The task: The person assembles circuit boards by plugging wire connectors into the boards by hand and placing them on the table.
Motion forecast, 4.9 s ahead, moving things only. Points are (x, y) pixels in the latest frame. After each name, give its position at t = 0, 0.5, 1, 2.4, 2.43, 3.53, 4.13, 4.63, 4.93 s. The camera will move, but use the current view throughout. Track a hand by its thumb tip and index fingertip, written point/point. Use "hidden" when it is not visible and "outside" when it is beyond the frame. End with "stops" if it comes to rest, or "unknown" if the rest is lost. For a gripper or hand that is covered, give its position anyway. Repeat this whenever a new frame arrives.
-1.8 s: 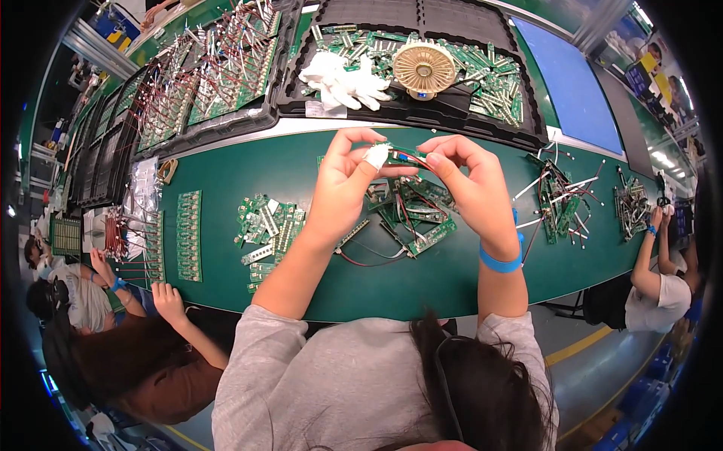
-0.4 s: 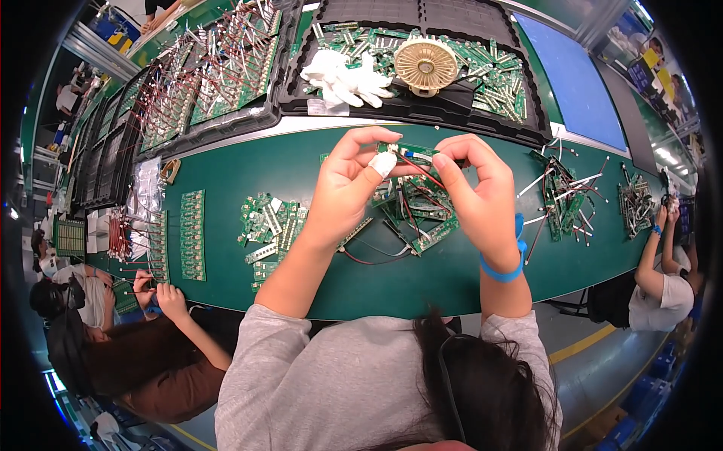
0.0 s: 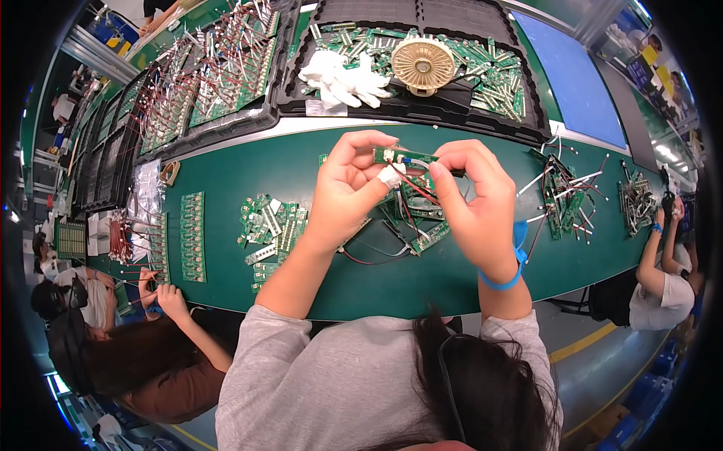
green circuit board assembly with red wire and ribbon cable: (407, 158) (406, 162) (406, 162) (407, 163) (407, 164) (405, 194) hidden hidden hidden
narrow green circuit board: (323, 160) (323, 160) (323, 160) (323, 160) (323, 160) (323, 160) (323, 160) (323, 160) (328, 177)
left hand: (393, 168)/(389, 137) (389, 178)/(396, 141) (384, 177)/(395, 139) (393, 174)/(394, 139) (393, 174)/(394, 139) (373, 175)/(376, 134) (276, 201)/(268, 186) (312, 194)/(293, 188) (330, 166)/(315, 160)
right hand: (435, 171)/(443, 170) (436, 177)/(444, 178) (438, 179)/(443, 177) (435, 181)/(444, 181) (436, 181)/(444, 181) (501, 131)/(510, 124) (594, 166)/(594, 163) (639, 170)/(638, 165) (626, 135)/(619, 118)

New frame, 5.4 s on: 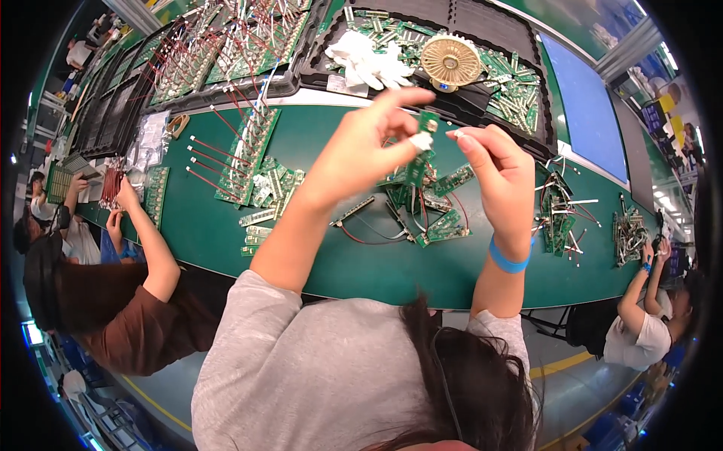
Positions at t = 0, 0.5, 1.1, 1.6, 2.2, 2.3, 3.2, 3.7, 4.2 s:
narrow green circuit board: (423, 150) (445, 149) (445, 166) (453, 194) (427, 168) (426, 165) (437, 137) stops
green board with red wire and white ribbon cable: (454, 179) hidden hidden hidden (460, 167) (464, 164) (461, 160) stops
left hand: (419, 146)/(429, 99) (432, 151)/(442, 114) (432, 162)/(444, 121) (444, 177)/(447, 152) (427, 137)/(427, 126) (420, 130)/(426, 119) (411, 121)/(416, 109) (421, 128)/(423, 111) (423, 131)/(424, 111)
right hand: (461, 140)/(457, 136) (452, 146)/(455, 147) (448, 145)/(454, 149) (459, 158)/(466, 156) (531, 154)/(517, 140) (534, 162)/(514, 148) (472, 139)/(471, 151) (467, 140)/(466, 153) (469, 139)/(466, 153)

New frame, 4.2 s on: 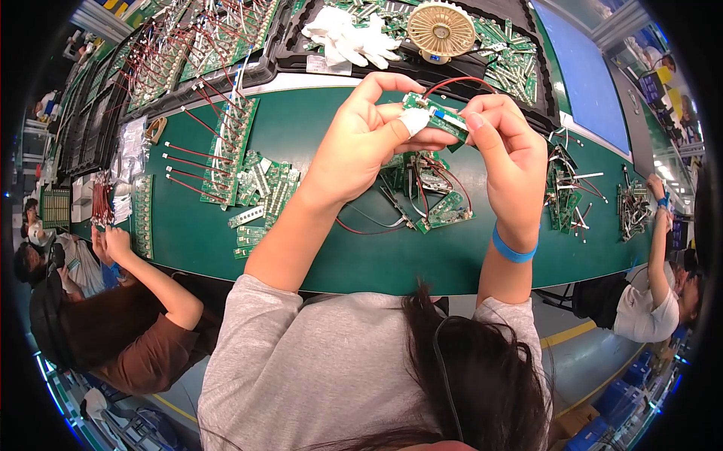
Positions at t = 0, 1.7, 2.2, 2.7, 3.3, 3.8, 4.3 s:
narrow green circuit board: (436, 116) (436, 115) (436, 116) (436, 117) (407, 116) (435, 146) (458, 172)
green board with red wire and white ribbon cable: (456, 142) (454, 141) (455, 143) (455, 144) (512, 108) (470, 138) (470, 138)
right hand: (471, 119)/(468, 134) (470, 121)/(468, 136) (469, 122)/(468, 139) (468, 123)/(466, 138) (444, 138)/(452, 141) (606, 162)/(614, 167) (606, 173)/(603, 165)

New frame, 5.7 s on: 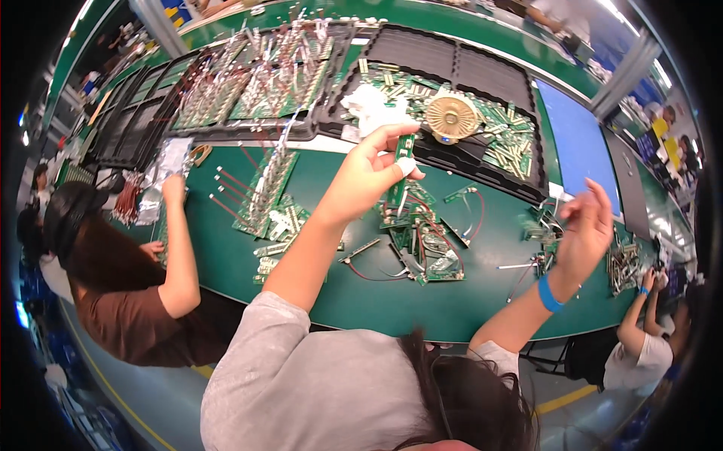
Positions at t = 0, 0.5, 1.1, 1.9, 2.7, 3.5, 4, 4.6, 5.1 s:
narrow green circuit board: (401, 167) (452, 199) (462, 218) (456, 237) (428, 210) (436, 188) (437, 190) (438, 191) (428, 195)
green board with red wire and white ribbon cable: (540, 229) hidden hidden hidden (454, 204) hidden hidden (477, 173) (476, 174)
left hand: (408, 165)/(411, 129) (438, 201)/(446, 175) (445, 214)/(457, 183) (452, 228)/(444, 213) (426, 176)/(424, 170) (423, 174)/(420, 162) (426, 181)/(424, 166) (429, 184)/(426, 168) (426, 194)/(417, 169)
right hand: (588, 194)/(585, 177) (459, 199)/(458, 196) (466, 198)/(471, 207) (463, 210)/(470, 213) (473, 207)/(456, 188) (451, 199)/(451, 202) (450, 200)/(451, 206) (449, 200)/(449, 205) (438, 201)/(439, 204)

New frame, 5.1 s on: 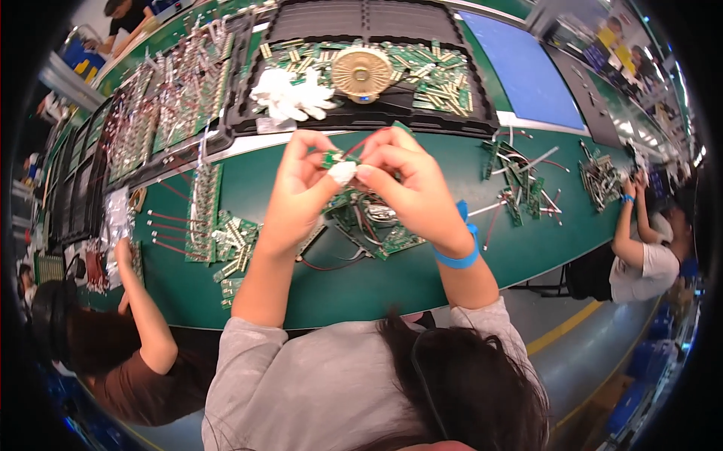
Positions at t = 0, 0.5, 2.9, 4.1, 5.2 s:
narrow green circuit board: (350, 171) (356, 187) hidden hidden hidden
green board with red wire and white ribbon cable: (401, 132) (425, 140) hidden hidden hidden
narrow green circuit board: hidden hidden (356, 158) (391, 168) (387, 196)
green board with red wire and white ribbon cable: hidden hidden (386, 159) (418, 191) hidden
left hand: (347, 172)/(330, 147) (349, 176)/(336, 152) (365, 167)/(373, 145) (353, 192)/(380, 145) (380, 202)/(380, 178)
right hand: (362, 176)/(366, 178) (376, 181)/(380, 173) (376, 168)/(377, 164) (405, 153)/(408, 159) (397, 177)/(404, 179)

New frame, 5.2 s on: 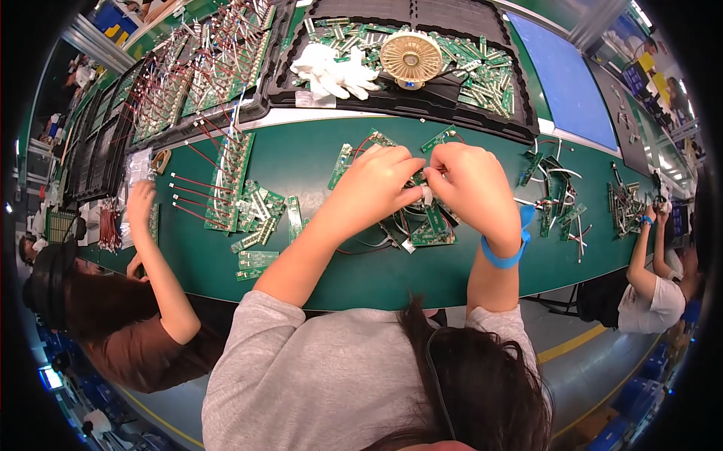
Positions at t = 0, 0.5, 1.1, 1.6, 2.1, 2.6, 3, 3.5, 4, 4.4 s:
narrow green circuit board: (423, 186) (418, 199) (395, 188) (382, 185) (394, 155) (398, 150) stops
green board with red wire and white ribbon cable: hidden hidden (426, 165) (431, 206) (439, 190) (444, 201) stops
left hand: (415, 191)/(418, 166) (415, 177)/(409, 164) (385, 149)/(384, 138) (379, 155)/(379, 139) (374, 136)/(372, 121) (374, 128)/(375, 119) stops
right hand: (436, 168)/(442, 170) (435, 164)/(433, 156) (436, 130)/(420, 119) (419, 160)/(407, 159) (417, 148)/(418, 158) (414, 151)/(412, 159) stops

